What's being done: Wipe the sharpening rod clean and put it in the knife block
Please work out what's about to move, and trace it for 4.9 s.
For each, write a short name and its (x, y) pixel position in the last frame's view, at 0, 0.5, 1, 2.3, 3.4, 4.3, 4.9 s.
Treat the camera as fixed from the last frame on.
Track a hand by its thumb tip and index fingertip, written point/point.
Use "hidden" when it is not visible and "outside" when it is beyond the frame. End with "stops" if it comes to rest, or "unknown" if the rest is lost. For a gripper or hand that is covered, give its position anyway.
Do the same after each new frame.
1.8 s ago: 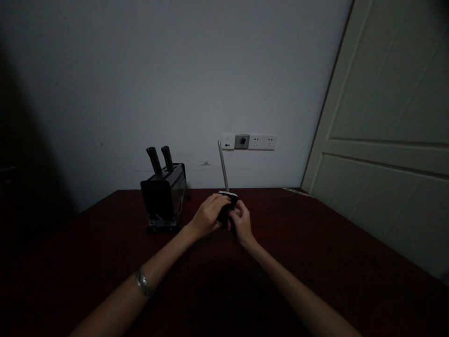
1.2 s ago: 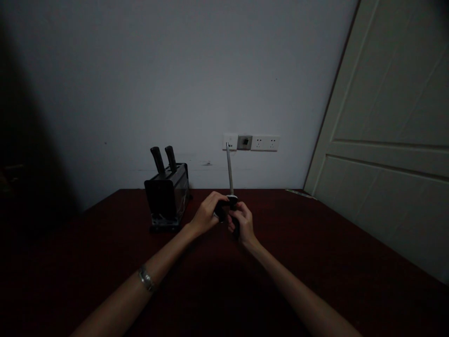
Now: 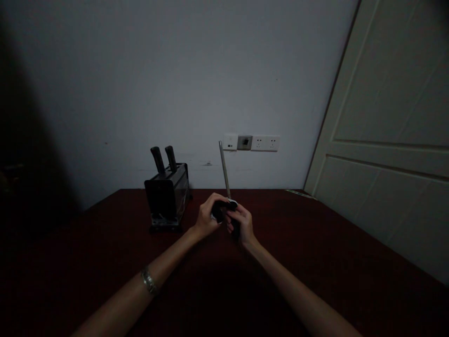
black-handled sharpening rod: (228, 189) (228, 188) (227, 189) (239, 186) (237, 187) (228, 193) (216, 170)
black and white cloth: (222, 208) (218, 204) (215, 203) hidden (224, 236) stops
right hand: (228, 212)/(229, 209) (229, 210)/(231, 212) (228, 210)/(230, 214) (239, 203)/(238, 205) (234, 197)/(235, 200) (231, 193)/(228, 201) (248, 162)/(245, 157)

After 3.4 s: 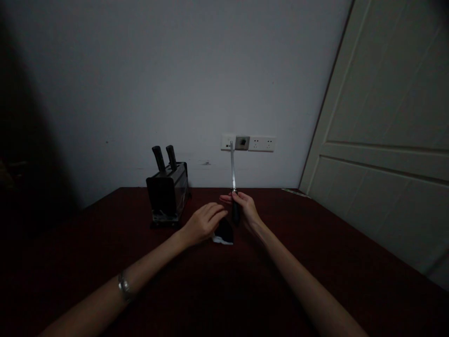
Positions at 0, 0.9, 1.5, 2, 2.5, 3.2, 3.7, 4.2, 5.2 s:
black-handled sharpening rod: (234, 183) (225, 188) (214, 167) (219, 180) (212, 190) (208, 186) (206, 161) (198, 124) (173, 99)
left hand: (218, 219)/(227, 213) (226, 212)/(240, 207) (218, 136)/(220, 132) (222, 145)/(223, 142) (217, 150)/(221, 150) (212, 145)/(213, 116) (93, 128)/(100, 125) (137, 201)/(135, 200) (140, 208)/(138, 208)
right hand: (231, 193)/(232, 196) (228, 188)/(225, 196) (243, 160)/(240, 156) (221, 166)/(222, 160) (209, 173)/(211, 169) (203, 170)/(207, 167) (201, 142)/(206, 140) (192, 106)/(199, 105) (168, 83)/(173, 83)

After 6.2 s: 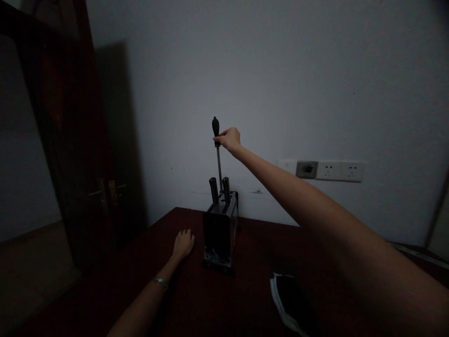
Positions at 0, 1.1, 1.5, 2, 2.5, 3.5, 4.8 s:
black-handled sharpening rod: (218, 154) (220, 158) (220, 159) (219, 162) (219, 169) (221, 181) (225, 188)
left hand: (192, 235)/(191, 235) (193, 235)/(191, 234) (193, 235)/(191, 235) (193, 235)/(191, 235) (192, 235)/(191, 235) (192, 235)/(191, 235) (221, 168)/(218, 171)
right hand: (214, 139)/(219, 138) (215, 144)/(220, 143) (216, 145)/(220, 144) (215, 148)/(219, 147) (216, 155)/(220, 155) (217, 169)/(223, 168) (219, 181)/(223, 175)

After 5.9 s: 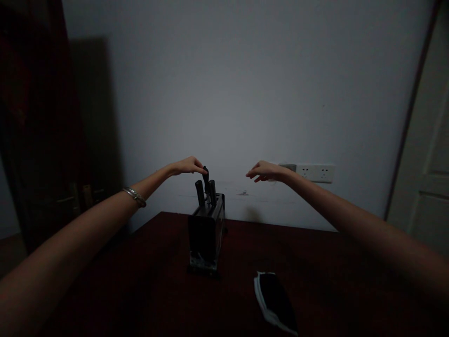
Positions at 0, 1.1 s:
left hand: (206, 173)/(204, 175) (204, 182)/(206, 181)
right hand: (247, 176)/(248, 178) (306, 218)/(305, 220)

